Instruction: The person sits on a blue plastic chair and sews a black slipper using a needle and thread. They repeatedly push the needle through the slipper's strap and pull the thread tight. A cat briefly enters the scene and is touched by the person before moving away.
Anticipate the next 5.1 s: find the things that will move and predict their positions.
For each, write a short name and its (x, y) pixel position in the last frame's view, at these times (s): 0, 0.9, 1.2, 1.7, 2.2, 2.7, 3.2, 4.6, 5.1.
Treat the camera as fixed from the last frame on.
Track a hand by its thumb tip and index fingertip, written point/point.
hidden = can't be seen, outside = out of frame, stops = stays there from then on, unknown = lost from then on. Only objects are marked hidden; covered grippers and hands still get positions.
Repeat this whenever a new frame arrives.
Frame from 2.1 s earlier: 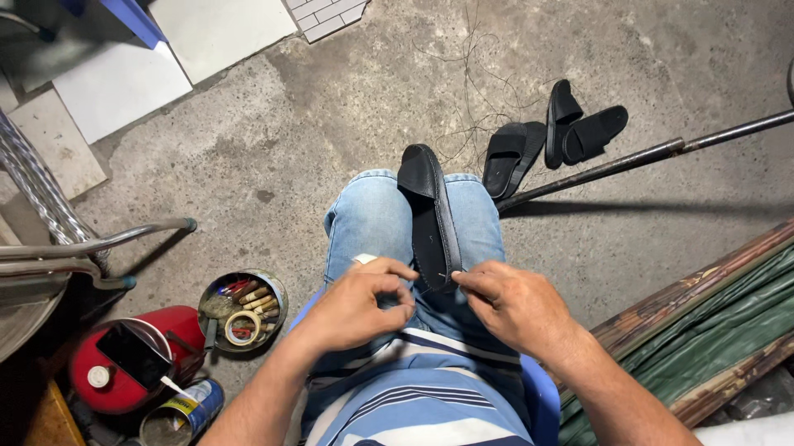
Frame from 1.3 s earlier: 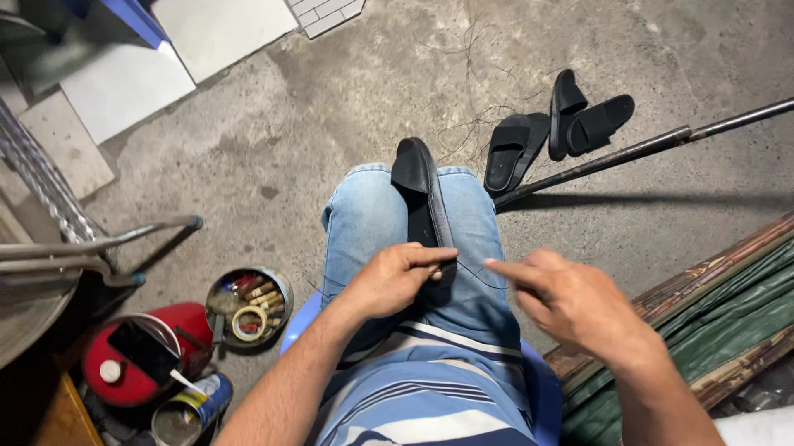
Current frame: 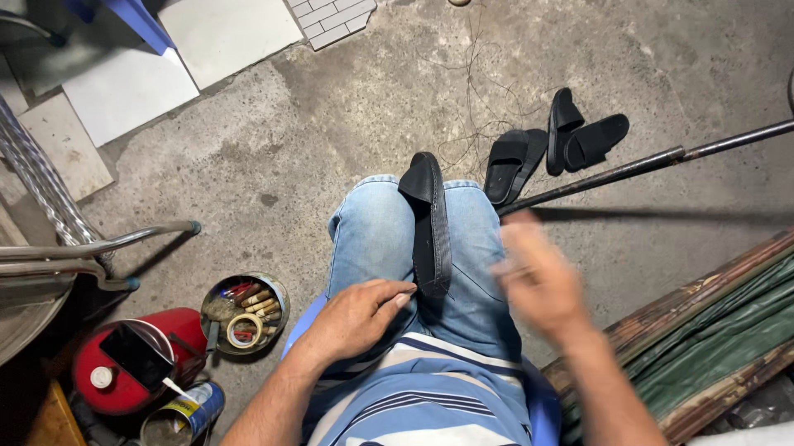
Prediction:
wooden-handled sewing awl needle: (519, 265) (462, 279) (467, 289) (457, 291) (459, 290) (456, 294) (457, 298) (451, 303) (647, 257)
black sewing thread: (471, 278) (356, 292) (367, 284) (348, 297) (345, 308) (456, 271) (460, 276) (420, 306) (471, 276)
left hand: (404, 297)/(417, 287) (429, 311)/(430, 311) (172, 278)/(131, 267) (433, 301)/(432, 295) (443, 299)/(445, 296) (414, 311)/(415, 313) (427, 303)/(453, 278) (414, 310)/(416, 281) (409, 309)/(416, 296)
right hand: (502, 268)/(507, 228) (454, 288)/(443, 276) (485, 306)/(452, 286) (470, 302)/(447, 290) (464, 302)/(453, 290) (457, 305)/(445, 294) (463, 314)/(448, 300) (435, 305)/(423, 294) (681, 202)/(704, 191)

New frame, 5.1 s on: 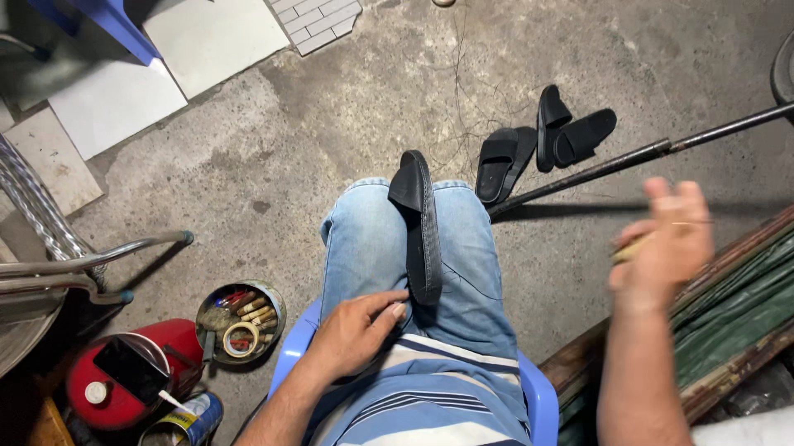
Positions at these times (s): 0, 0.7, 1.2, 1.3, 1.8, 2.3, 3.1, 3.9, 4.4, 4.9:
wooden-handled sewing awl needle: (633, 249) (470, 285) (479, 258) (468, 277) (452, 285) (453, 291) (450, 305) (478, 296) (431, 312) (602, 237)
black sewing thread: (462, 275) (448, 280) (357, 270) (355, 297) (335, 300) (343, 311) (455, 272) (454, 275) (451, 271) (464, 279)
left hand: (400, 310)/(407, 297) (422, 296)/(430, 280) (288, 253)/(304, 246) (214, 276)/(209, 277) (427, 299)/(425, 291) (437, 297)/(435, 294) (433, 311)/(440, 303) (422, 305)/(437, 277) (409, 323)/(404, 282) (399, 320)/(404, 306)
right hand: (664, 194)/(685, 182) (450, 288)/(446, 286) (483, 267)/(466, 254) (478, 287)/(459, 271) (464, 293)/(442, 284) (462, 303)/(449, 293) (448, 309)/(436, 298) (456, 304)/(455, 295) (421, 320)/(411, 305) (594, 215)/(592, 196)

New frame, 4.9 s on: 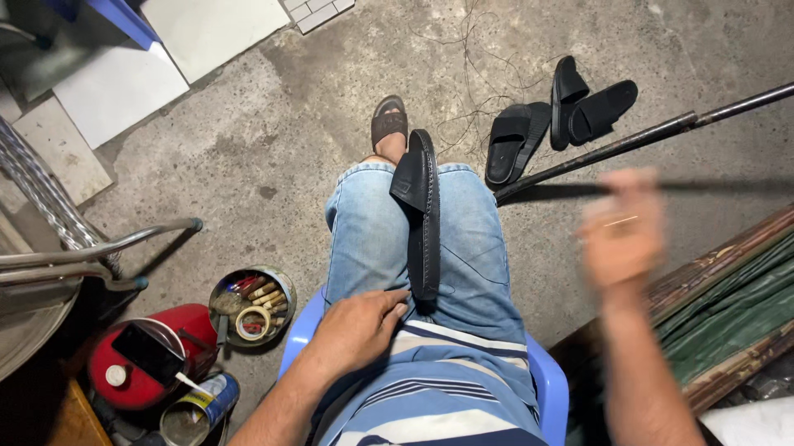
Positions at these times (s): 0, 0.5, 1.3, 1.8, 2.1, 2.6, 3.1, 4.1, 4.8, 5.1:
black slipper: (421, 216) (421, 213) (419, 215) (418, 211) (421, 208) (423, 225) (423, 231) stops
wooden-handled sewing awl needle: (619, 223) (470, 281) (457, 285) (448, 288) (447, 296) (446, 308) (452, 313) (482, 302) (559, 284) (482, 297)
black sewing thread: (471, 266) (468, 251) (366, 290) (345, 293) (349, 299) (469, 266) (467, 270) (468, 268) (475, 274) (457, 263)
left hand: (404, 308)/(409, 294) (426, 309)/(415, 267) (238, 271)/(223, 277) (423, 293)/(421, 288) (436, 292)/(435, 290) (428, 313)/(429, 311) (430, 315)/(440, 308) (423, 325)/(437, 289) (401, 305)/(410, 301) (405, 324)/(414, 314)
right hand: (611, 199)/(609, 178) (452, 287)/(444, 285) (465, 293)/(442, 276) (457, 294)/(441, 286) (455, 300)/(451, 294) (450, 318)/(438, 308) (448, 317)/(441, 307) (459, 308)/(457, 306) (559, 228)/(556, 237) (475, 298)/(472, 268)

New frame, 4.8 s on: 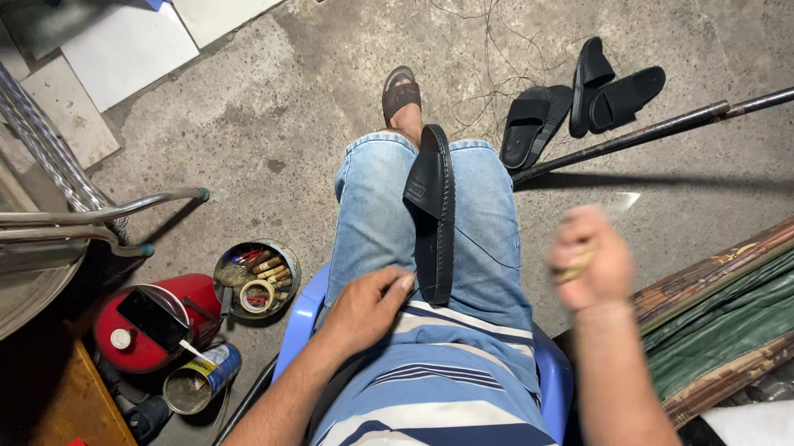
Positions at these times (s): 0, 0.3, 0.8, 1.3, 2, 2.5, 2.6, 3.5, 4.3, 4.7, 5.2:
wooden-handled sewing awl needle: (574, 266) (494, 276) (478, 287) (487, 275) (472, 286) (458, 289) (456, 290) (457, 285) (499, 288) (478, 290) (532, 281)
black sewing thread: (486, 253) (469, 241) (484, 250) (473, 243) (372, 296) (349, 286) (350, 287) (481, 246) (481, 246) (486, 250) (485, 251)
left hand: (409, 281)/(418, 278) (412, 300)/(422, 291) (431, 296)/(439, 280) (416, 309)/(418, 254) (195, 252)/(190, 256) (438, 296)/(433, 291) (439, 293)/(438, 292) (418, 303)/(420, 302) (418, 282)/(453, 267) (430, 302)/(443, 269) (415, 271)/(418, 275)
right hand: (578, 209)/(575, 218) (486, 277)/(485, 246) (460, 287)/(453, 282) (469, 278)/(474, 286) (479, 299)/(458, 284) (469, 295)/(451, 285) (470, 300)/(452, 292) (463, 296)/(453, 286) (479, 297)/(468, 268) (458, 292)/(473, 314) (524, 236)/(521, 232)

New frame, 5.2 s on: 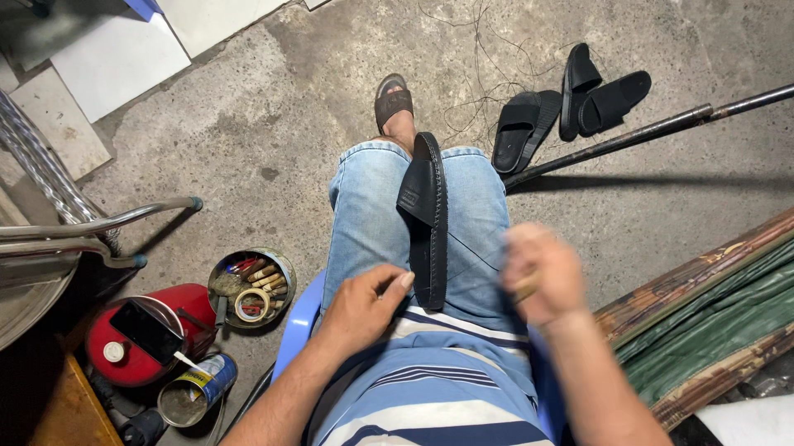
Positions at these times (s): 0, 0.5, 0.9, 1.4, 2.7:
wooden-handled sewing awl needle: (525, 286) (471, 287) (476, 291) (489, 264) (453, 286)
black sewing thread: (478, 258) (482, 254) (486, 259) (357, 277) (345, 291)
left hand: (409, 279)/(413, 283) (389, 316)/(399, 331) (421, 300)/(432, 283) (228, 247)/(247, 254) (436, 292)/(440, 287)
right hand: (515, 241)/(513, 238) (454, 288)/(450, 282) (452, 289)/(451, 288) (485, 268)/(471, 260) (455, 294)/(449, 284)

